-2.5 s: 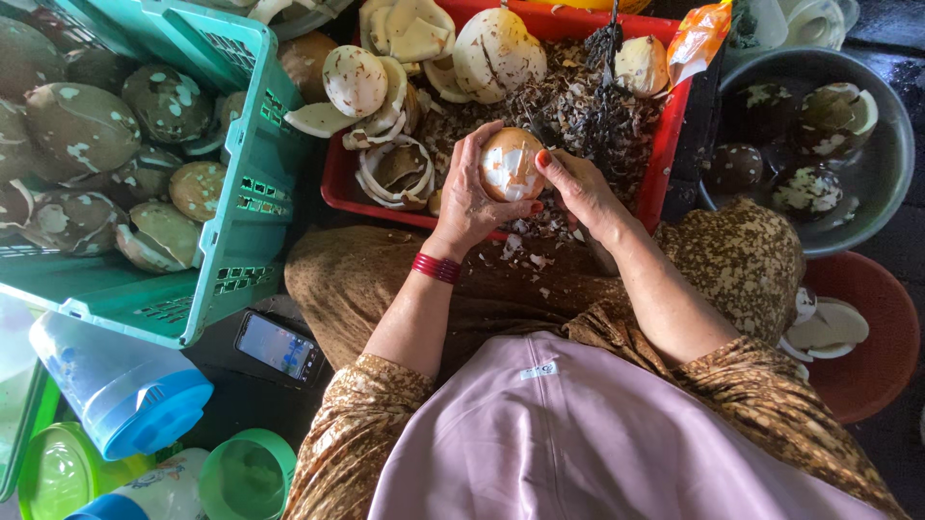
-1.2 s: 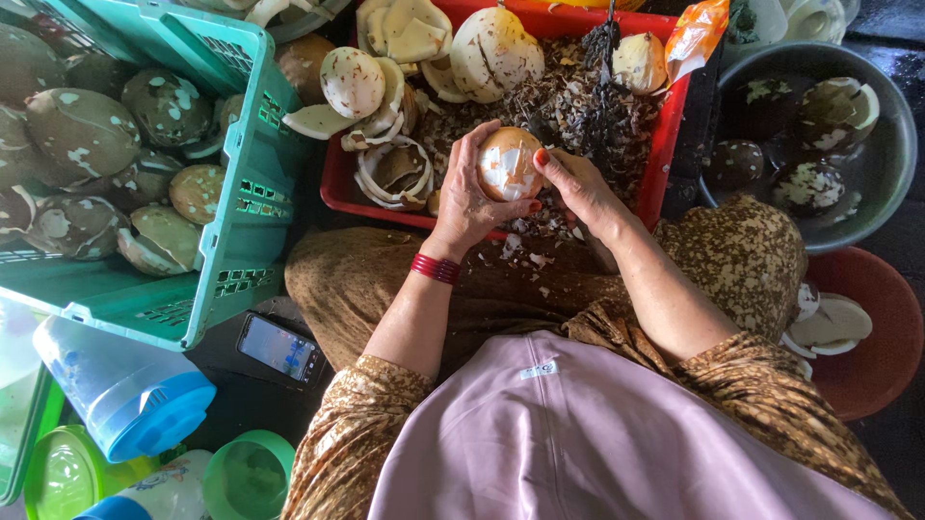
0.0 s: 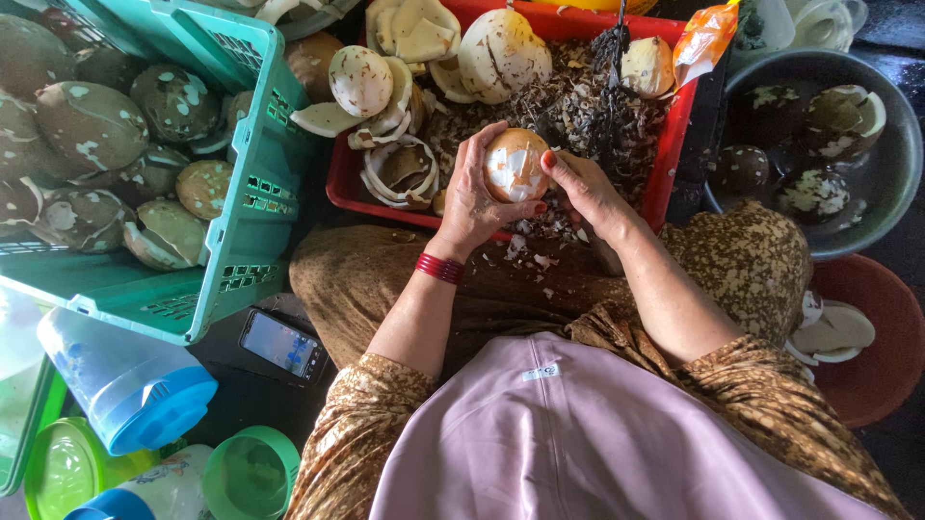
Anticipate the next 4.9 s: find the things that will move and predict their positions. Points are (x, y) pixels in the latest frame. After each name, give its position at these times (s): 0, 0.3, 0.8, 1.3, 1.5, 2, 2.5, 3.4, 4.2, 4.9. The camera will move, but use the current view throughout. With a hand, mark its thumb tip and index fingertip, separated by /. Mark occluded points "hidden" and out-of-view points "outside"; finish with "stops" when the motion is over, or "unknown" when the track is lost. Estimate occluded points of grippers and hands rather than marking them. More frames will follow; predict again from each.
large knife with wooden handle: (581, 204) (581, 204) (577, 205) (571, 196) (574, 194) (574, 188) (543, 193) (551, 193) (586, 178) (562, 184)
left hand: (543, 211)/(503, 124) (545, 211)/(504, 123) (541, 213)/(491, 123) (533, 217)/(487, 123) (525, 217)/(493, 123) (532, 213)/(479, 120) (529, 205)/(493, 124) (532, 213)/(500, 122) (524, 216)/(505, 125) (535, 211)/(493, 123)
right hand: (548, 154)/(536, 177) (549, 154)/(537, 177) (547, 156)/(539, 184) (544, 169)/(537, 181) (550, 177)/(537, 173) (559, 156)/(544, 170) (503, 204)/(531, 127) (510, 193)/(541, 126) (555, 159)/(559, 135) (519, 187)/(547, 128)

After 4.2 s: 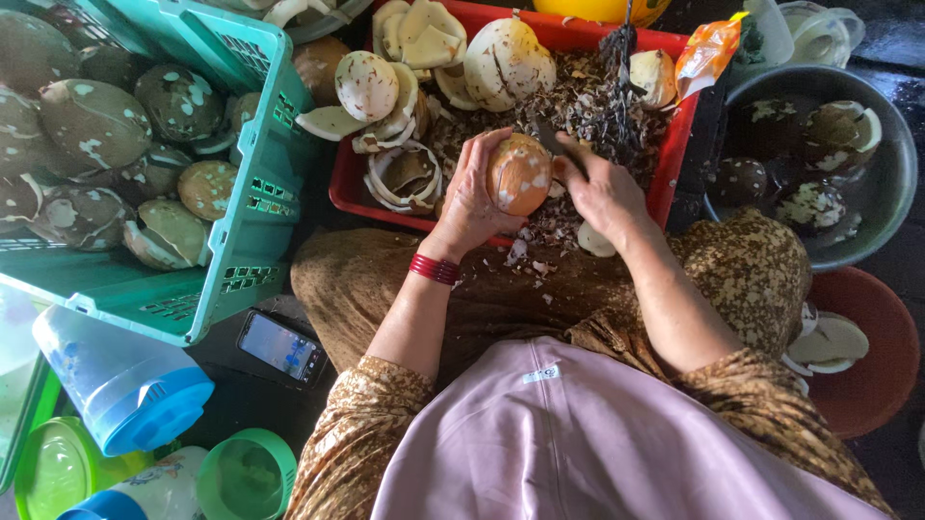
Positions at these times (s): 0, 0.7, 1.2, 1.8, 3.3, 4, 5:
large knife with wooden handle: (590, 183) (566, 190) (560, 197) (575, 187) (561, 196) (590, 195) (556, 202)
right hand: (560, 165)/(563, 140) (524, 191)/(553, 134) (522, 197)/(560, 134) (540, 181)/(560, 136) (522, 191)/(539, 129) (556, 147)/(570, 120) (514, 204)/(550, 133)

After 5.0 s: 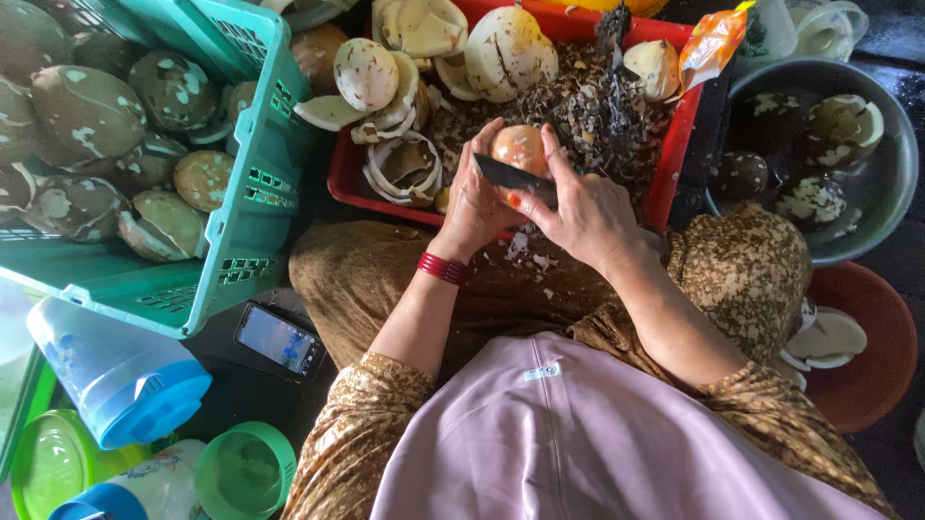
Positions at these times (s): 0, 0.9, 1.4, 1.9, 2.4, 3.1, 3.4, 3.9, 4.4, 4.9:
large knife with wooden handle: (558, 195) (571, 182) (561, 188) (577, 191) (558, 185) (549, 196) (575, 196) (578, 195) (576, 193) (555, 202)
left hand: (543, 214)/(500, 122) (539, 210)/(511, 125) (546, 210)/(503, 123) (541, 203)/(485, 118) (541, 199)/(497, 124) (533, 186)/(492, 122) (533, 199)/(510, 126) (538, 214)/(490, 119) (539, 213)/(493, 117) (531, 206)/(502, 124)
right hand: (515, 196)/(553, 124) (540, 175)/(557, 145) (525, 188)/(559, 135) (559, 157)/(554, 152) (526, 178)/(560, 136) (508, 193)/(545, 124) (561, 150)/(535, 163) (572, 152)/(545, 166) (551, 161)/(551, 137) (510, 212)/(547, 129)

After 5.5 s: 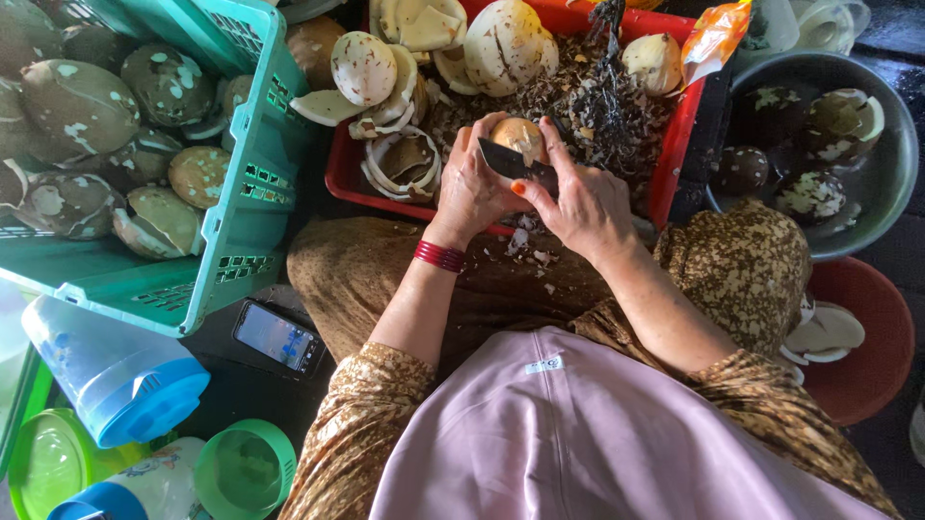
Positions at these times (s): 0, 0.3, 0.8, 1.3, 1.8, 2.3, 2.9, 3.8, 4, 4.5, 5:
large knife with wooden handle: (558, 183) (553, 167) (560, 187) (558, 168) (559, 182) (578, 177) (563, 196) (565, 155) (578, 183) (559, 200) (557, 194)
left hand: (535, 195)/(501, 117) (540, 191)/(498, 115) (539, 194)/(502, 113) (532, 200)/(504, 112) (533, 201)/(509, 113) (547, 210)/(504, 121) (537, 190)/(505, 118) (544, 205)/(510, 121) (547, 208)/(505, 121) (537, 186)/(501, 117) (541, 195)/(506, 120)
right hand: (515, 183)/(550, 117) (539, 150)/(546, 126) (517, 186)/(545, 120) (538, 155)/(556, 117) (531, 164)/(556, 141) (565, 150)/(556, 131) (518, 201)/(547, 124) (545, 137)/(551, 145) (579, 131)/(549, 138) (515, 204)/(552, 126) (515, 181)/(547, 134)

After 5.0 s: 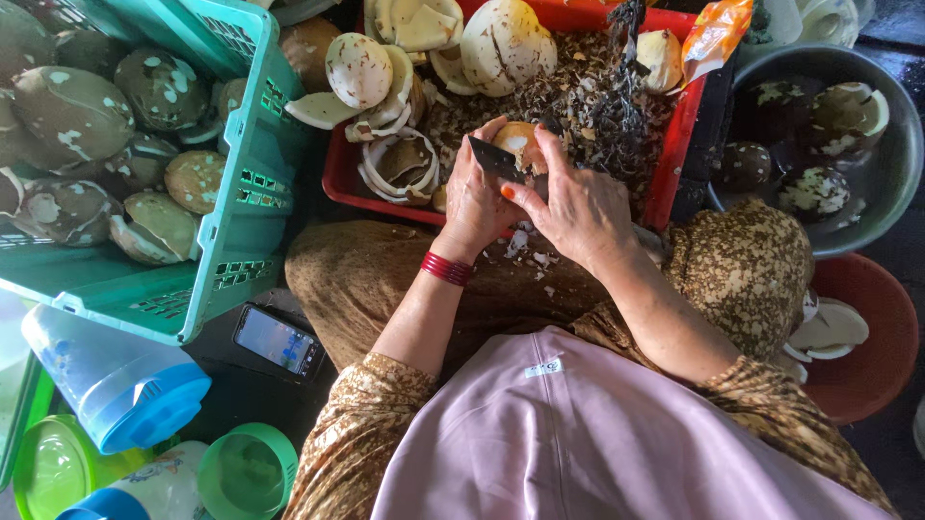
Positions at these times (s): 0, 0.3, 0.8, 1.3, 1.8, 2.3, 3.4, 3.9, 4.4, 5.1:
large knife with wooden handle: (555, 194) (587, 183) (575, 183) (574, 188) (554, 194) (552, 197) (583, 185) (587, 149) (643, 97) (648, 95)
right hand: (512, 181)/(544, 132) (569, 114)/(557, 108) (553, 157)/(549, 125) (567, 146)/(542, 156) (513, 196)/(552, 127) (518, 193)/(555, 123) (576, 136)/(552, 162) (584, 144)/(592, 113) (609, 120)/(601, 103) (566, 127)/(560, 119)

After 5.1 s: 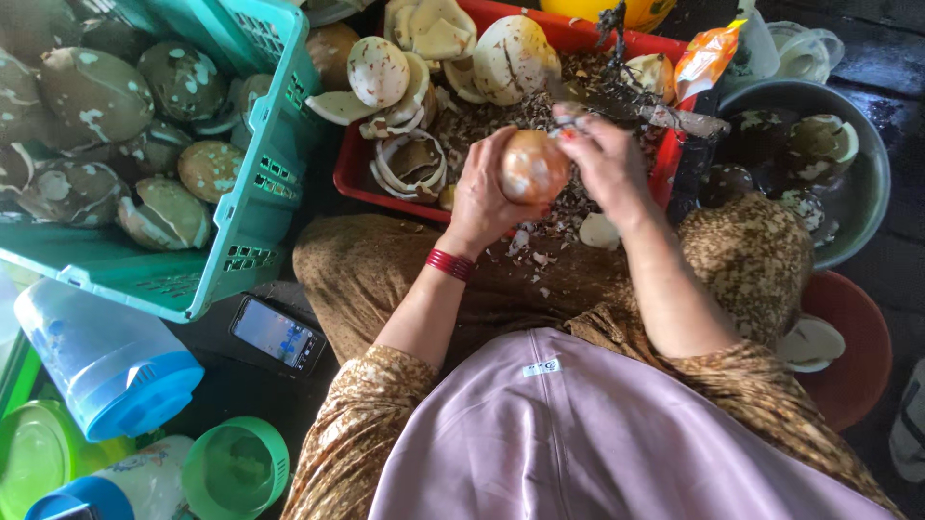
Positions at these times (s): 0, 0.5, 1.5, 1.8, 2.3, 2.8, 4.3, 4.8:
small paring knife: (567, 124) (549, 128) (547, 125) (547, 125) (527, 141) (506, 157) (504, 152) (551, 127)
left hand: (546, 209)/(507, 124) (544, 203)/(508, 132) (528, 213)/(515, 132) (530, 200)/(518, 129) (539, 190)/(513, 127) (535, 187)/(515, 125) (530, 188)/(515, 133) (533, 209)/(517, 141)
right hand: (566, 140)/(560, 134) (539, 142)/(533, 132) (543, 145)/(533, 154) (547, 138)/(533, 140) (536, 146)/(528, 152) (525, 151)/(526, 140) (529, 153)/(530, 152) (557, 131)/(536, 130)

